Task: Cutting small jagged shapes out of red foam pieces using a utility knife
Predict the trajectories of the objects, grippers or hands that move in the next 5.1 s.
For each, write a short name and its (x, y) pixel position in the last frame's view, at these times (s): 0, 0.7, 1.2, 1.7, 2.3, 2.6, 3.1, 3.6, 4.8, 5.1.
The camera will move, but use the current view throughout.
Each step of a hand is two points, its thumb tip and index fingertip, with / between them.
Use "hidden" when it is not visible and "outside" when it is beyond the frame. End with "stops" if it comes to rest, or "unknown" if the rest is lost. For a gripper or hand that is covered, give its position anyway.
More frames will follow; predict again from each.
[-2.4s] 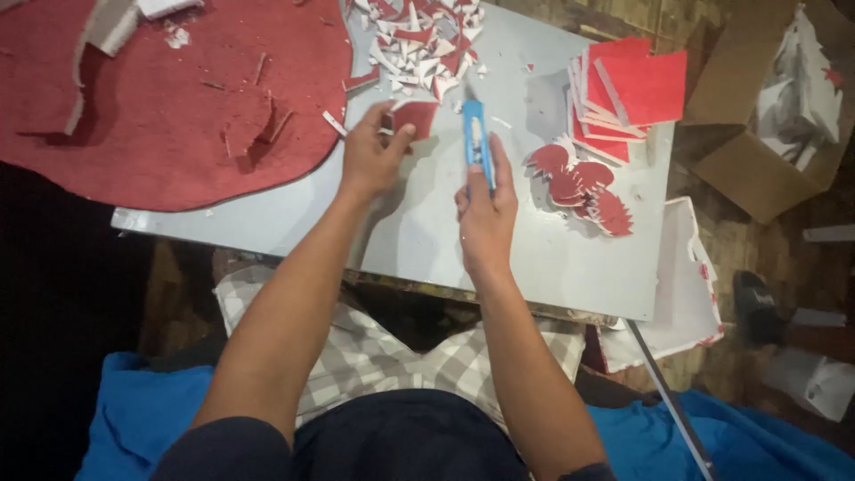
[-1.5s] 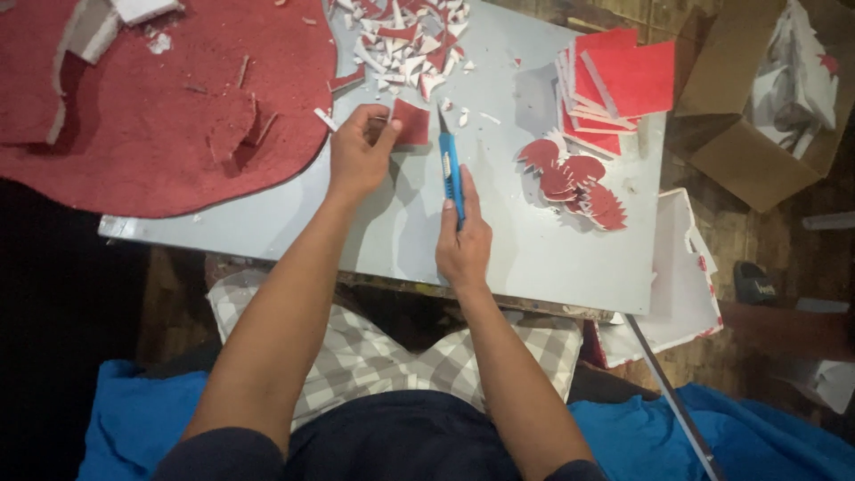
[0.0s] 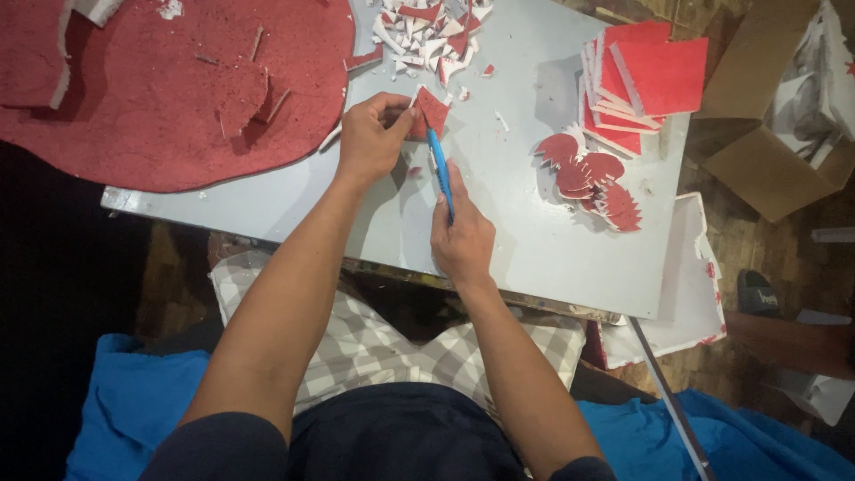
blue utility knife: (440, 166) (431, 156) (428, 141) (432, 153) (446, 156) (442, 157) (441, 151) (435, 138) stops
right hand: (443, 200)/(452, 164) (436, 200)/(445, 155) (435, 186)/(441, 144) (435, 196)/(443, 154) (449, 193)/(462, 151) (447, 189)/(454, 151) (448, 183)/(452, 143) (446, 168)/(447, 127) (446, 171)/(452, 130) (437, 169)/(444, 130)

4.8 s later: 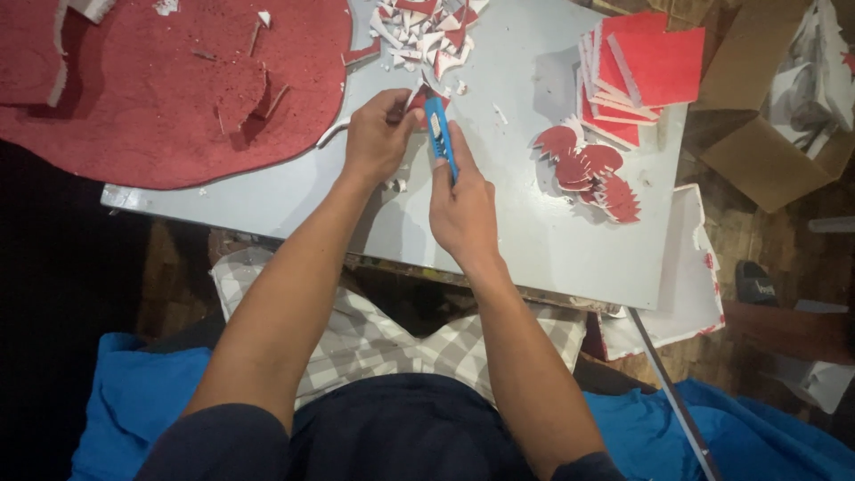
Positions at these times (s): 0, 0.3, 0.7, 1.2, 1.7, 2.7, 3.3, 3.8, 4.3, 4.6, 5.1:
blue utility knife: (440, 131) (434, 132) (432, 140) (436, 143) (435, 140) (454, 130) (480, 130) (485, 129) (473, 137) (461, 140) (445, 151)
small red foam piece: (421, 107) (414, 103) (414, 105) (416, 104) (419, 106) (433, 138) (454, 141) (457, 140) (446, 145) (428, 106) (429, 105)
left hand: (421, 111)/(414, 97) (411, 101)/(410, 99) (412, 107)/(410, 98) (415, 106)/(410, 99) (415, 113)/(413, 102) (434, 122)/(431, 117) (421, 181)/(409, 173) (390, 89)/(371, 97) (437, 144)/(438, 135) (420, 112)/(418, 90) (417, 106)/(414, 94)
right hand: (446, 163)/(452, 122) (438, 161)/(444, 122) (437, 172)/(445, 133) (443, 176)/(448, 143) (441, 170)/(445, 140) (457, 159)/(456, 145) (473, 160)/(478, 145) (476, 161)/(483, 147) (469, 162)/(475, 146) (455, 177)/(470, 152) (447, 182)/(456, 150)

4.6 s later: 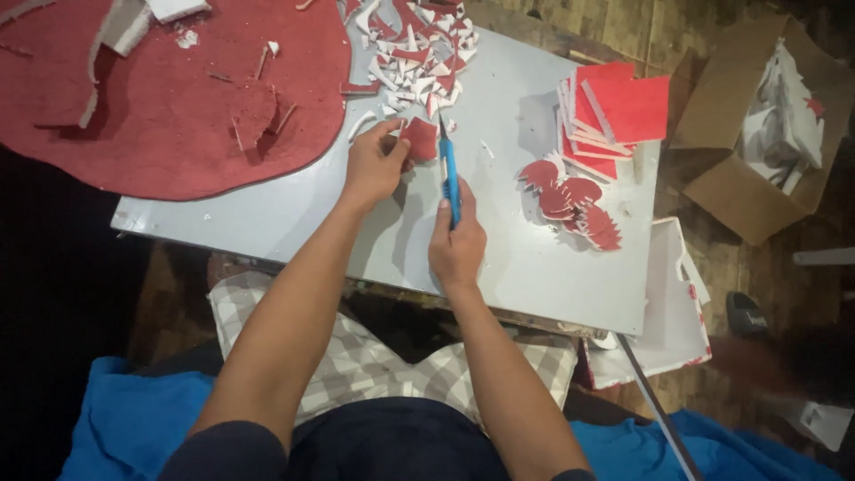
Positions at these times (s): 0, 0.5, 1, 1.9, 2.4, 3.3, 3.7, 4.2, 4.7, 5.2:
blue utility knife: (449, 171) (435, 181) (434, 180) (439, 178) (433, 179) (426, 181) (423, 168) (424, 169) (442, 185) (435, 181)
left hand: (412, 145)/(411, 127) (409, 140)/(407, 129) (408, 140)/(406, 131) (409, 134)/(407, 133) (410, 126)/(411, 136) (412, 145)/(408, 138) stops
right hand: (444, 204)/(458, 182) (437, 209)/(445, 180) (437, 208)/(443, 180) (439, 207)/(449, 178) (436, 207)/(444, 178) (430, 220)/(435, 178) (429, 209)/(431, 165) (430, 206)/(430, 162) (447, 220)/(454, 178) (436, 210)/(447, 175)

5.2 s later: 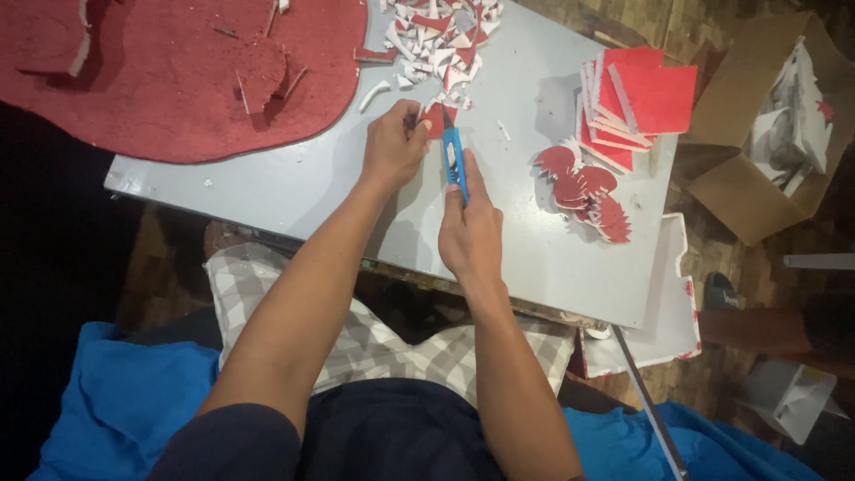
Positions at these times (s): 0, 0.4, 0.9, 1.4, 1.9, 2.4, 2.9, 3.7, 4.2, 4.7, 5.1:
blue utility knife: (456, 159) (457, 162) (455, 147) (456, 150) (458, 157) (456, 158) (454, 164) (468, 117) (450, 111) (495, 131) (461, 177)
small red foam piece: (437, 120) (437, 122) (436, 122) (437, 123) (439, 125) (440, 124) (442, 129) (440, 150) (436, 158) (445, 132) (447, 129)
left hand: (427, 124)/(425, 115) (427, 127)/(428, 118) (428, 127)/(425, 118) (429, 128)/(429, 121) (429, 127)/(428, 121) (432, 128)/(427, 121) (433, 132)/(427, 123) (435, 143)/(435, 136) (436, 146)/(436, 149) (437, 134)/(439, 129) (440, 134)/(437, 125)
right hand: (456, 191)/(467, 154) (459, 193)/(470, 158) (457, 173)/(466, 141) (460, 176)/(466, 141) (463, 184)/(468, 149) (460, 187)/(465, 150) (457, 185)/(464, 153) (466, 141)/(475, 115) (450, 143)/(455, 120) (489, 167)/(506, 137) (463, 206)/(472, 171)

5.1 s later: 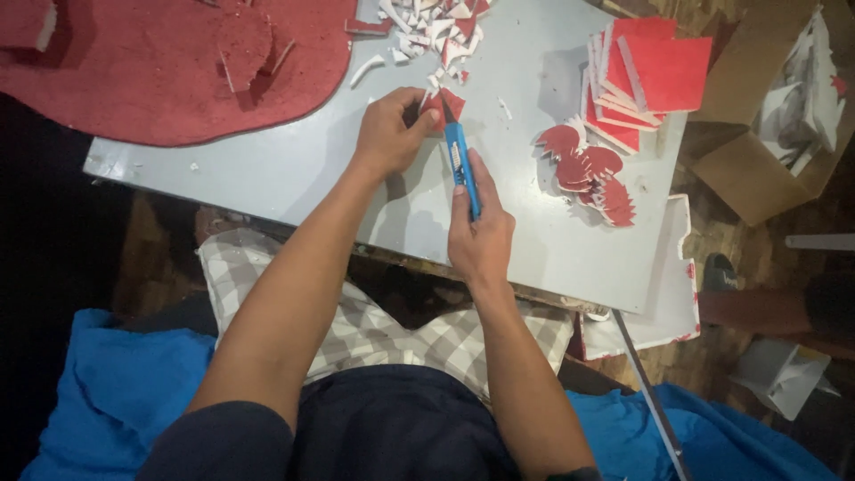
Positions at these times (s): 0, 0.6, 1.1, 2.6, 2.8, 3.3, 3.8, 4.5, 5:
blue utility knife: (460, 160) (460, 163) (457, 134) (476, 152) (476, 152) (467, 154) (475, 153) (488, 129) (472, 136)
small red foam piece: (445, 108) (443, 110) (445, 109) (444, 111) (444, 111) (446, 111) (449, 114) (442, 97) (433, 83)
left hand: (437, 114)/(434, 104) (436, 110)/(434, 110) (435, 117)/(429, 108) (438, 118)/(434, 101) (438, 119)/(436, 101) (439, 119)/(432, 110) (441, 118)/(436, 109) (434, 101)/(430, 86) (424, 80)/(426, 64)
right hand: (461, 192)/(470, 154) (464, 194)/(472, 154) (466, 166)/(466, 129) (483, 180)/(486, 143) (484, 180)/(484, 142) (476, 178)/(473, 145) (482, 176)/(481, 143) (477, 171)/(484, 147) (470, 172)/(479, 143)

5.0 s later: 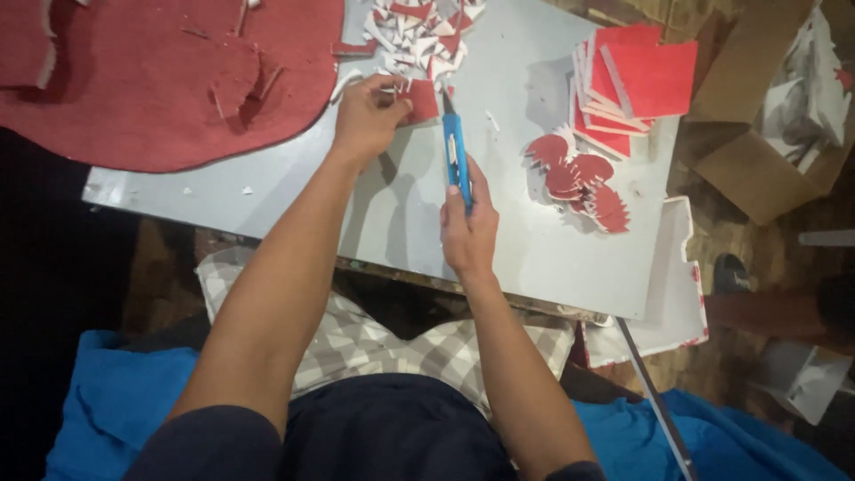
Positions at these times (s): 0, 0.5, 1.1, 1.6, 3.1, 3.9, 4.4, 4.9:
blue utility knife: (456, 152) (436, 160) (435, 160) (436, 158) (439, 153) (445, 158) (448, 160) (444, 144)
left hand: (409, 100)/(411, 84) (409, 93)/(412, 95) (415, 108)/(414, 101) (417, 115)/(412, 113) (418, 116)/(414, 107) (420, 115)/(414, 116) (420, 117)/(418, 112) (422, 119)/(418, 103)
right hand: (454, 188)/(464, 158) (439, 191)/(444, 157) (439, 192)/(444, 157) (441, 197)/(447, 159) (448, 190)/(450, 154) (449, 188)/(457, 150) (453, 189)/(459, 151) (450, 175)/(453, 137)

